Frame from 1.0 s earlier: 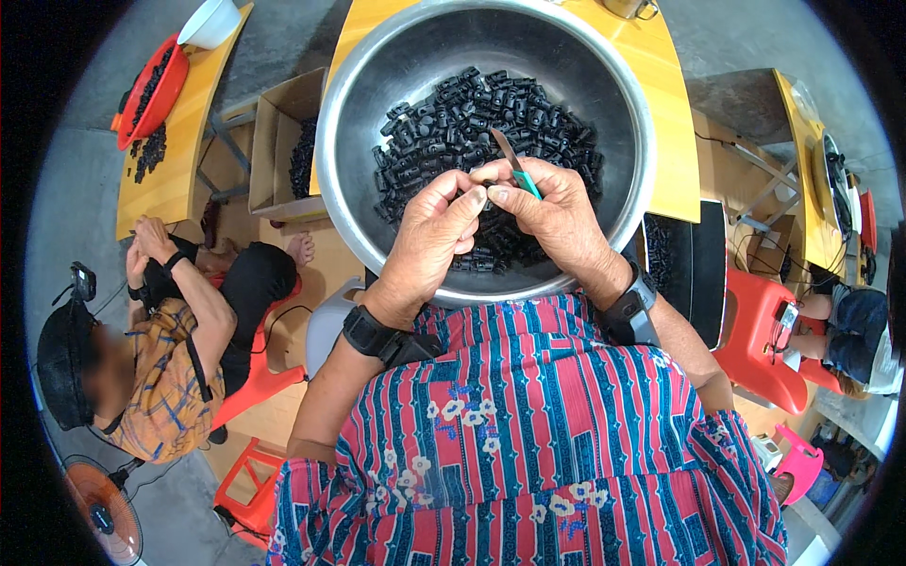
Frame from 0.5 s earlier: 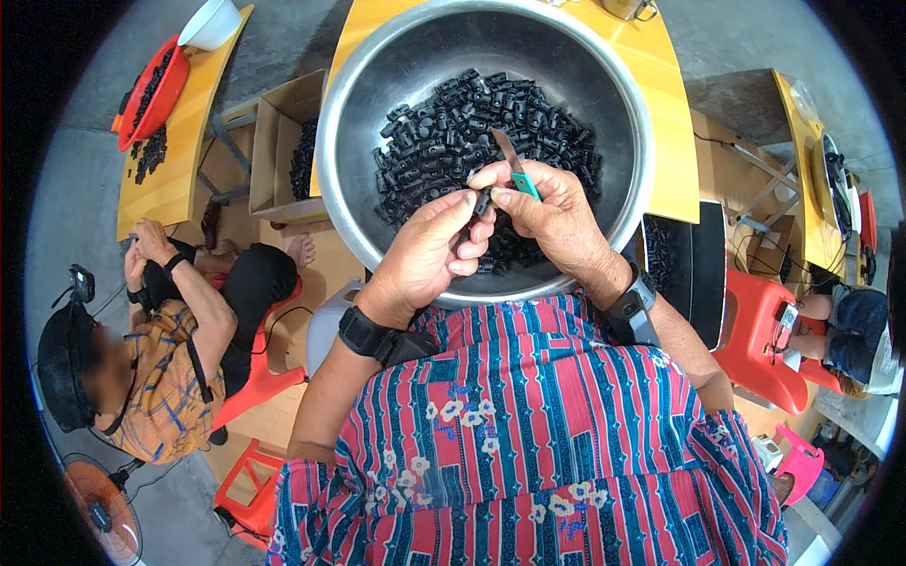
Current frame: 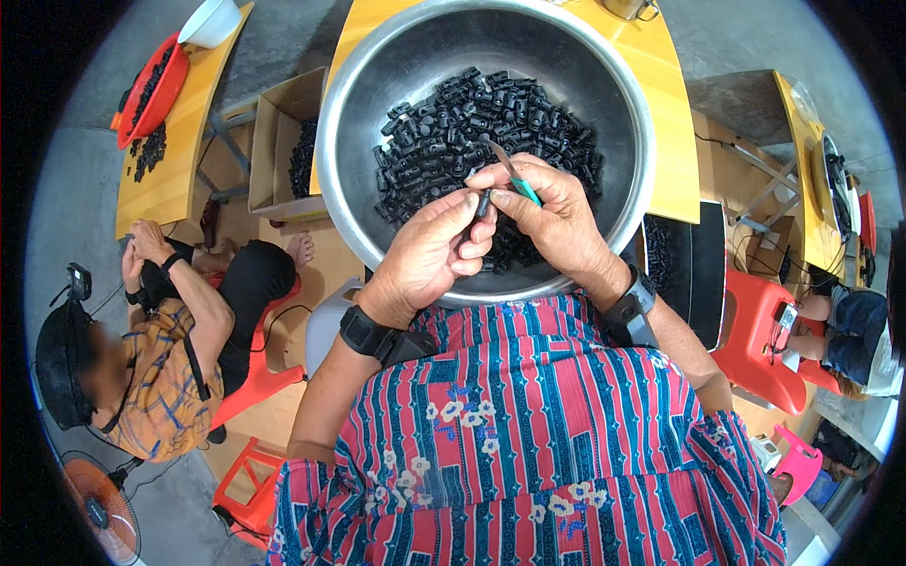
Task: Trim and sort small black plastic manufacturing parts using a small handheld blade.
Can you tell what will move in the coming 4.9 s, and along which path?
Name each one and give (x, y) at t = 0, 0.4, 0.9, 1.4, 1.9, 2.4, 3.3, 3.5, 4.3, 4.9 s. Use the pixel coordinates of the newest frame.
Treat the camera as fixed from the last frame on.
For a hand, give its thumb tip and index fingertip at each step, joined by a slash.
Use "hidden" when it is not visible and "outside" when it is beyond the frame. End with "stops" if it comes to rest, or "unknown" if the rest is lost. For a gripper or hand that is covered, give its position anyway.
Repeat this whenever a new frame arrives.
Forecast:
small blade with green handle: (515, 177) (493, 193) (485, 202) (488, 201) (484, 199) (482, 198) (483, 201) (478, 206) (499, 168) (525, 177)
small black plastic part: (483, 204) (468, 198) (473, 188) (473, 188) (475, 184) (475, 186) (474, 187) (473, 191) (469, 195) (472, 214)
left hand: (468, 194)/(487, 215) (450, 184)/(467, 184) (452, 189)/(466, 183) (451, 192)/(467, 184) (458, 187)/(468, 194) (456, 193)/(473, 186) (454, 194)/(471, 192) (451, 195)/(469, 191) (453, 191)/(475, 197) (468, 188)/(485, 194)
right hand: (496, 195)/(480, 181) (490, 206)/(500, 199) (478, 219)/(495, 206) (481, 213)/(497, 208) (482, 206)/(498, 208) (480, 203)/(496, 212) (480, 207)/(497, 212) (478, 209)/(495, 214) (497, 187)/(500, 195) (498, 188)/(493, 174)

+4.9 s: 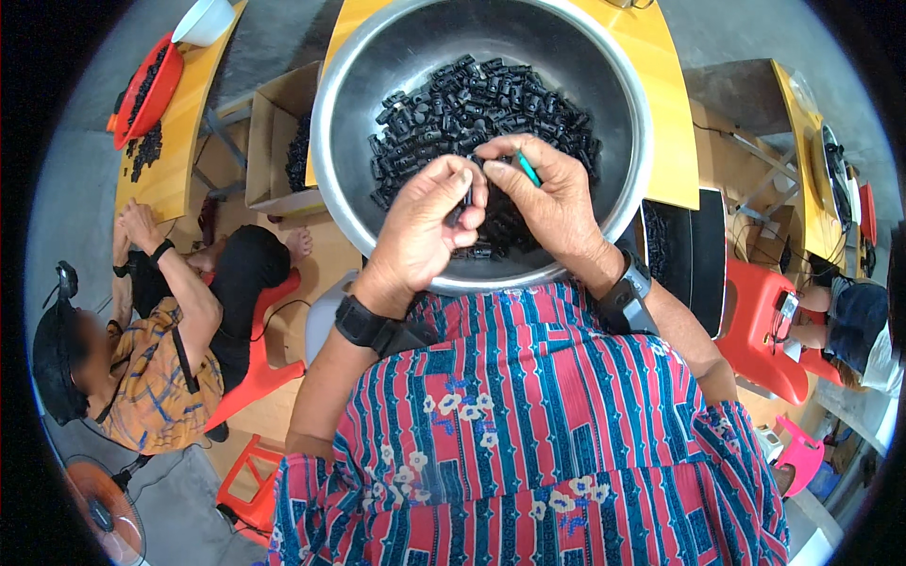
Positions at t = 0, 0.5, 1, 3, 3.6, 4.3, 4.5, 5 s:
small blade with green handle: (520, 157) (532, 153) (535, 147) (506, 161) (507, 161) (504, 167) (499, 156) (474, 187)
small black plastic part: (466, 195) (472, 240) hidden hidden hidden hidden hidden hidden
left hand: (461, 169)/(478, 175) (477, 256)/(476, 244) (484, 215)/(481, 210) (463, 173)/(473, 172) (456, 168)/(484, 168) (457, 165)/(481, 164) (445, 162)/(465, 168) (449, 171)/(460, 173)
right hand: (492, 169)/(487, 155) (503, 164)/(498, 151) (508, 162)/(501, 151) (474, 197)/(469, 157) (475, 198)/(467, 157) (473, 202)/(466, 157) (491, 173)/(493, 155) (473, 199)/(486, 191)

